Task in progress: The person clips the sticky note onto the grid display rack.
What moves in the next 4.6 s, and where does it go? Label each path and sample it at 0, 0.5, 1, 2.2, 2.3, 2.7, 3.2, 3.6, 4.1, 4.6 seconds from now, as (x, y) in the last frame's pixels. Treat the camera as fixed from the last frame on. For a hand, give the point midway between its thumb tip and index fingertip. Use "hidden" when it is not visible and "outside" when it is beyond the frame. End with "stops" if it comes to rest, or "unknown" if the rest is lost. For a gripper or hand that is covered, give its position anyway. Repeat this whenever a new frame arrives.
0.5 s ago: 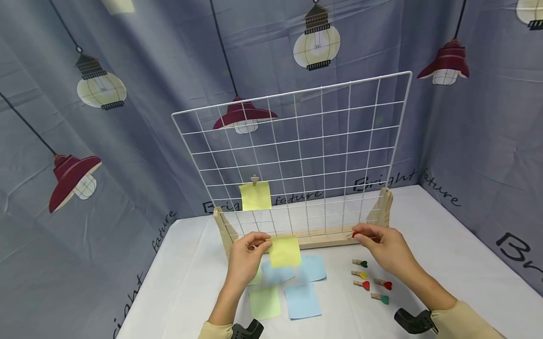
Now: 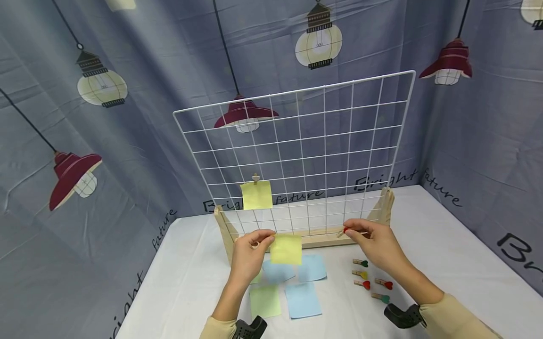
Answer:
yellow sticky note: (287, 250) (290, 242) (293, 237) (297, 217) (297, 215) (296, 206) (295, 203) (294, 199) stops
wooden clip with red heart: (343, 232) (330, 227) (323, 222) (318, 198) (317, 197) (312, 193) (308, 186) (303, 179) (300, 176) (298, 176)
left hand: (281, 235) (283, 230) (286, 224) (291, 204) (291, 202) (290, 194) (288, 191) (287, 187) stops
right hand: (352, 227) (339, 224) (332, 218) (328, 195) (327, 195) (322, 189) (318, 184) (312, 176) (310, 172) (306, 173)

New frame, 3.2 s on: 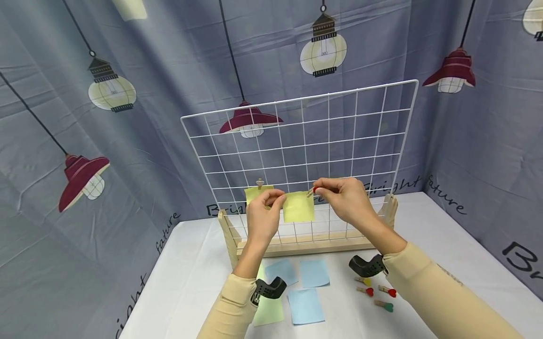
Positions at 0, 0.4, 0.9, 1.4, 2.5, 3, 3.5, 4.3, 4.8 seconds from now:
wooden clip with red heart: (312, 191) (307, 184) (304, 180) (302, 181) stops
left hand: (292, 195) (291, 191) (292, 188) (292, 188) (293, 187) (291, 189) (290, 192) (286, 200) (293, 211)
right hand: (322, 189) (316, 181) (314, 177) (310, 178) (307, 177) (306, 177) (311, 178) (326, 192) (333, 205)

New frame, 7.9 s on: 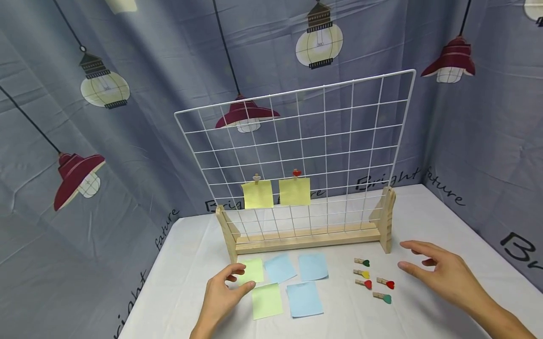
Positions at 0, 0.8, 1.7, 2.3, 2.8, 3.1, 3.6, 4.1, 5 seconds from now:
light green sticky note: (266, 301) (266, 301) (266, 301) (265, 300) (264, 294) (263, 287) (268, 277) (273, 270) (274, 270)
left hand: (257, 276) (264, 290) (266, 299) (263, 295) (262, 287) (261, 281) (264, 271) (269, 262) (270, 263)
right hand: (407, 255) (404, 259) (402, 263) (402, 265) (402, 266) (402, 266) (400, 268) (396, 272) (396, 279)

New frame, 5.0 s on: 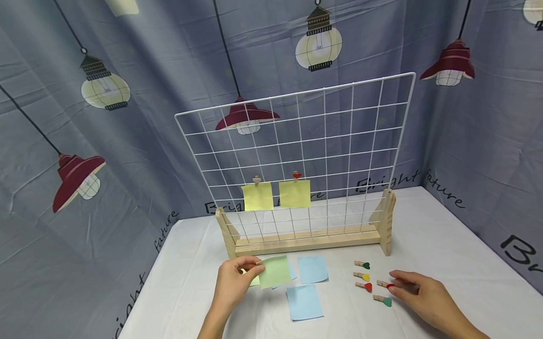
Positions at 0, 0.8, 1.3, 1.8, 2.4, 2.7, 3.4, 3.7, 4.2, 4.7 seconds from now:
light green sticky note: (275, 272) (276, 273) (278, 274) (278, 274) (279, 273) (279, 272) (279, 272) (279, 272) (280, 270) (286, 267)
wooden clip with red heart: (386, 284) (386, 285) (385, 284) (384, 285) (384, 278) (386, 273) (391, 256) (392, 256) (392, 255) (387, 255)
right hand: (397, 282) (397, 285) (396, 286) (395, 286) (395, 282) (399, 275) (403, 258) (404, 258) (400, 252) (396, 255)

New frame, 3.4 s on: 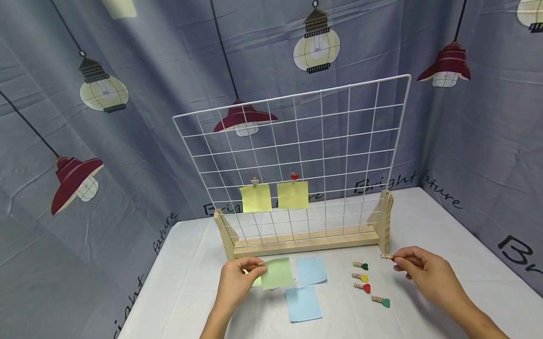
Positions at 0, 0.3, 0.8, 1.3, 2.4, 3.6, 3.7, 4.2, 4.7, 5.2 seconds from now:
light green sticky note: (277, 273) (277, 273) (278, 271) (285, 268) (302, 256) (318, 240) (318, 237) (322, 231) (326, 221) (330, 216)
wooden clip with red heart: (389, 257) (390, 257) (390, 256) (385, 256) (381, 255) (360, 233) (359, 232) (354, 225) (353, 215) (349, 206)
right hand: (401, 258) (402, 258) (398, 253) (394, 256) (389, 251) (369, 230) (368, 229) (364, 222) (363, 212) (359, 204)

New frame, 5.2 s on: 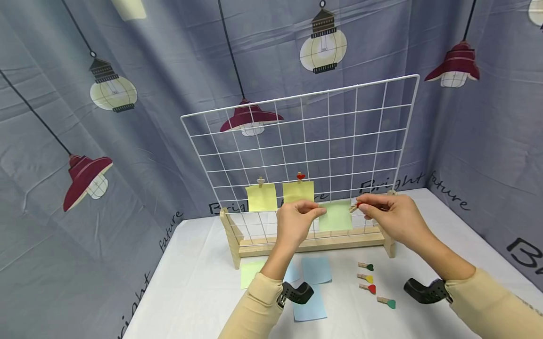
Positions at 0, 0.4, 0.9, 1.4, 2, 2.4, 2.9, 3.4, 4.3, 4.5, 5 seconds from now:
light green sticky note: (335, 216) (337, 211) (340, 202) (341, 200) (342, 194) (342, 191) stops
wooden clip with red heart: (355, 206) (353, 199) (352, 189) (352, 184) (349, 173) stops
left hand: (331, 209) (333, 204) (334, 196) (336, 193) (336, 189) (337, 185) (335, 184) (333, 188) (334, 196) (331, 200) (324, 211)
right hand: (365, 204) (363, 196) (362, 187) (363, 181) (360, 171) (358, 170) (353, 171) (354, 169) (358, 186) (360, 194) (366, 206)

